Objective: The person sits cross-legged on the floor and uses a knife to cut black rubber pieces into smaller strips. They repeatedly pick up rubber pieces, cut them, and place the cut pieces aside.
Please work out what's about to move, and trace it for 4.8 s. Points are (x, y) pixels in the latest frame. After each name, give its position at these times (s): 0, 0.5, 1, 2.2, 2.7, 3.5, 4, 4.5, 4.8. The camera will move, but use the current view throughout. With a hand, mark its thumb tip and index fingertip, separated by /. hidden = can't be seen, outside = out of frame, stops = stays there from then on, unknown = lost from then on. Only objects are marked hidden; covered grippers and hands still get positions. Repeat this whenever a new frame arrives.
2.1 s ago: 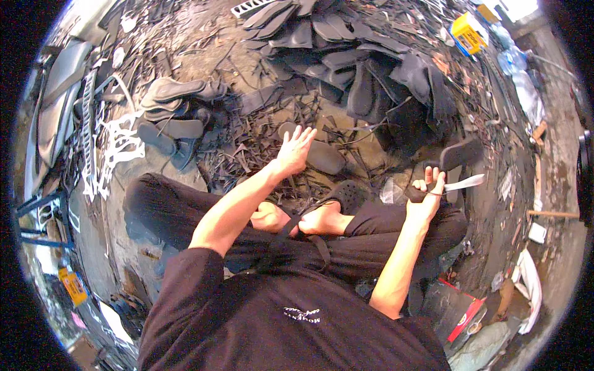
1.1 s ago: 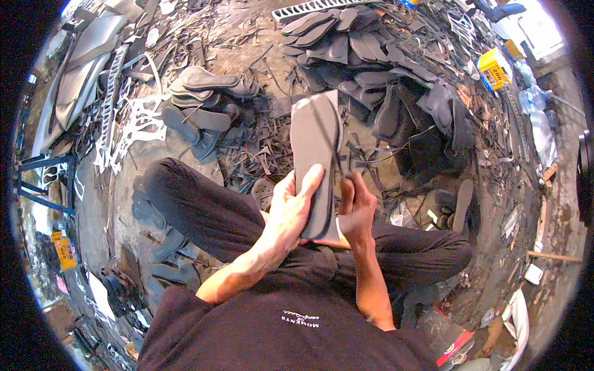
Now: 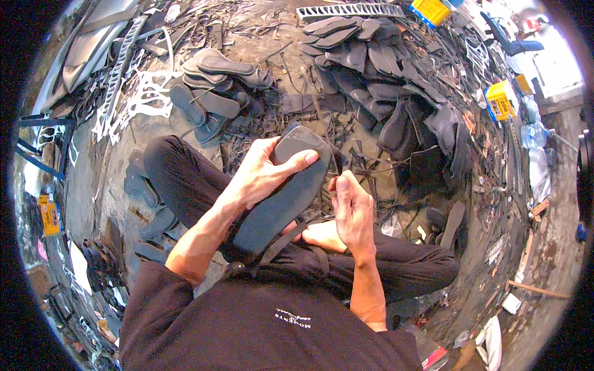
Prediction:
long knife with black handle: (336, 167) (333, 171) (345, 144) (278, 195) (233, 164) (252, 85) (298, 179) (306, 179) (329, 186)
black rubber sole: (280, 190) (278, 187) (291, 205) (210, 142) (208, 157) (253, 181) (271, 211) (274, 224) (284, 231)
left hand: (315, 154)/(311, 156) (307, 169)/(302, 165) (317, 195)/(308, 182) (227, 152)/(228, 151) (218, 181)/(223, 178) (254, 226)/(261, 212) (266, 154)/(277, 163) (288, 179)/(298, 179) (319, 212)/(324, 203)
right hand: (341, 177)/(335, 192) (353, 202)/(345, 219) (359, 176)/(340, 199) (300, 228)/(304, 232) (248, 170)/(256, 185) (263, 107)/(257, 131) (312, 219)/(304, 221) (329, 216)/(343, 210) (353, 204)/(359, 214)

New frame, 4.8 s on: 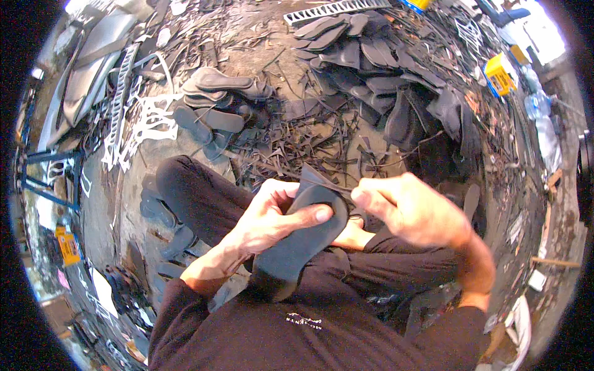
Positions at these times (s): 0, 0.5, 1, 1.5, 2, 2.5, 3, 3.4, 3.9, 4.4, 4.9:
long knife with black handle: (334, 187) (364, 105) (285, 191) (265, 192) (296, 148) (491, 180) (421, 122) (421, 126) (413, 141) (471, 150) (307, 146)
black rubber sole: (300, 237) (253, 122) (226, 159) (226, 175) (266, 162) (473, 197) stops
black rubber sole: hidden hidden hidden hidden hidden hidden hidden hidden hidden (423, 144) (228, 137)
left hand: (328, 214)/(333, 205) (212, 138)/(219, 136) (236, 158)/(241, 158) (239, 189)/(240, 184) (280, 189)/(282, 183) (304, 189)/(305, 183) (310, 186)/(311, 182) (321, 189)/(326, 189) (328, 208)/(331, 211) (358, 183)/(363, 187) (242, 142)/(216, 142)
right hand: (358, 202)/(368, 210) (388, 131)/(360, 170) (306, 221)/(307, 222) (275, 200)/(288, 214) (289, 205)/(297, 187) (477, 206)/(489, 205) (424, 139)/(431, 138) (423, 148)/(429, 147) (397, 160)/(424, 158) (425, 152)/(436, 152) (308, 199)/(315, 182)

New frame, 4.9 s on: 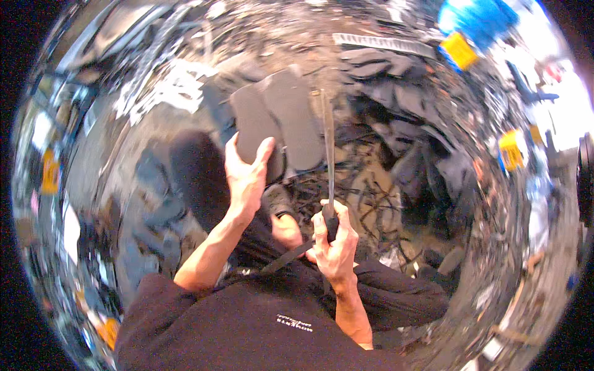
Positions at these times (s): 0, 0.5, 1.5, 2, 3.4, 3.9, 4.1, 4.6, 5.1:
long knife with black handle: (330, 167) (305, 215) (252, 127) (286, 126) (370, 138) (294, 211) (290, 211) (274, 160) (304, 163)
black rubber sole: (257, 132) (239, 156) (240, 167) (261, 181) (271, 162) (243, 152) (242, 162) (251, 174) (275, 210)
black rubber sole: (295, 121) (280, 133) (289, 156) (324, 158) stops
left hand: (270, 141)/(242, 131) (250, 158)/(226, 153) (253, 174)/(230, 157) (265, 199)/(257, 183) (247, 145)/(253, 148) (252, 158)/(261, 162) (251, 176)/(259, 176) (265, 198)/(271, 194) (266, 164)/(272, 165)
right hand: (317, 216)/(326, 202) (308, 258)/(317, 246) (274, 186)/(275, 168) (276, 174)/(275, 166) (398, 168)/(379, 200) (306, 241)/(307, 236) (304, 233)/(306, 234) (277, 167)/(276, 173) (293, 212)/(295, 207)

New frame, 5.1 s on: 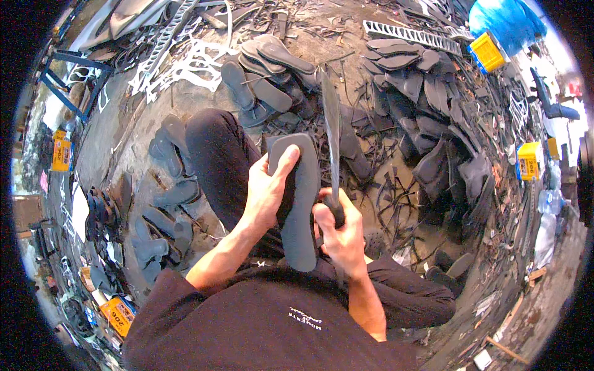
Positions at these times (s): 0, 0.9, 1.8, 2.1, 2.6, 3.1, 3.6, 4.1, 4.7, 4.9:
long knife with black handle: (333, 153) (343, 193) (315, 200) (294, 162) (393, 182) (402, 197) (389, 185) (372, 171) (364, 191) (425, 132)
black rubber sole: (297, 199) (287, 213) (266, 143) (265, 158) (338, 209) (362, 179) (299, 203) (194, 239) stops
black rubber sole: (353, 148) (353, 148) (353, 148) (353, 148) (353, 148) (353, 148) (355, 151) (357, 157) (362, 170) (391, 208)
left hand: (293, 150)/(298, 152) (328, 212)/(324, 199) (279, 150)/(283, 151) (277, 180)/(279, 179) (320, 183)/(322, 158) (346, 215)/(347, 207) (291, 157)/(294, 146) (346, 162)/(334, 158) (355, 176)/(348, 171) (366, 212)/(361, 202)
right hand: (317, 204)/(318, 198) (368, 224)/(362, 243) (326, 232)/(325, 234) (306, 183)/(307, 193) (357, 215)/(359, 204) (381, 208)/(374, 205) (353, 176)/(372, 166) (361, 183)/(353, 188) (369, 212)/(367, 217) (409, 180)/(388, 188)

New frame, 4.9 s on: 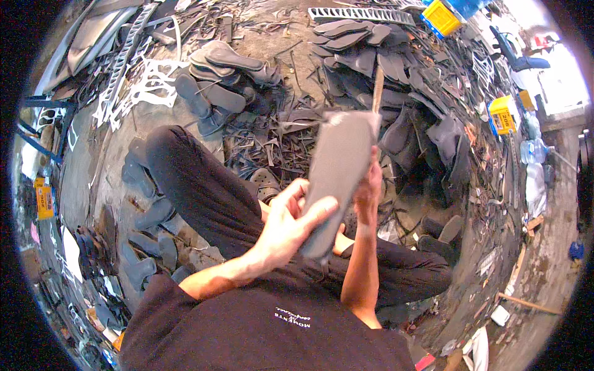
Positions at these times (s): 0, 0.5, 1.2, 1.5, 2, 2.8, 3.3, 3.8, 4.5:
long knife with black handle: (377, 102) (320, 164) (327, 172) (316, 178) (293, 167) (310, 134) (320, 151) (280, 192) (259, 89)
black rubber sole: (338, 181) (291, 192) (271, 194) (278, 222) (273, 229) (251, 129) (222, 144) (214, 152) (228, 180)
left hand: (325, 192)/(321, 184) (291, 136)/(297, 145) (309, 174)/(304, 169) (317, 217)/(309, 206) (310, 234)/(300, 222) (273, 159)/(271, 160) (247, 155)/(249, 160) (237, 168)/(243, 173) (259, 211)/(268, 206)
right hand: (370, 153)/(351, 165) (314, 214)/(314, 210) (354, 205)/(344, 220) (337, 212)/(335, 228) (320, 198)/(323, 211) (288, 184)/(299, 176) (316, 187)/(312, 193) (292, 217)/(295, 224) (268, 117)/(266, 134)

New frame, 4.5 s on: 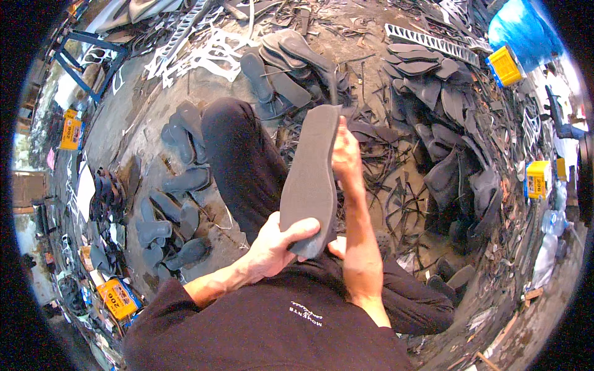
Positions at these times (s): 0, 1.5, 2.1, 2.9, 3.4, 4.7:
long knife with black handle: (334, 93) (346, 175) (343, 157) (315, 184) (416, 153) (482, 195)
black rubber sole: (311, 181) (340, 246) (285, 125) (279, 147) (349, 171) hidden
left hand: (312, 213)/(318, 210) (374, 228)/(373, 229) (309, 144)/(309, 147) (289, 177)/(298, 179) (326, 220)/(309, 187) (358, 165)/(352, 155)
right hand: (338, 123)/(328, 138) (385, 195)/(373, 222) (352, 204)/(346, 209) (318, 203)/(319, 212) (372, 174)/(371, 170) (444, 186)/(445, 189)

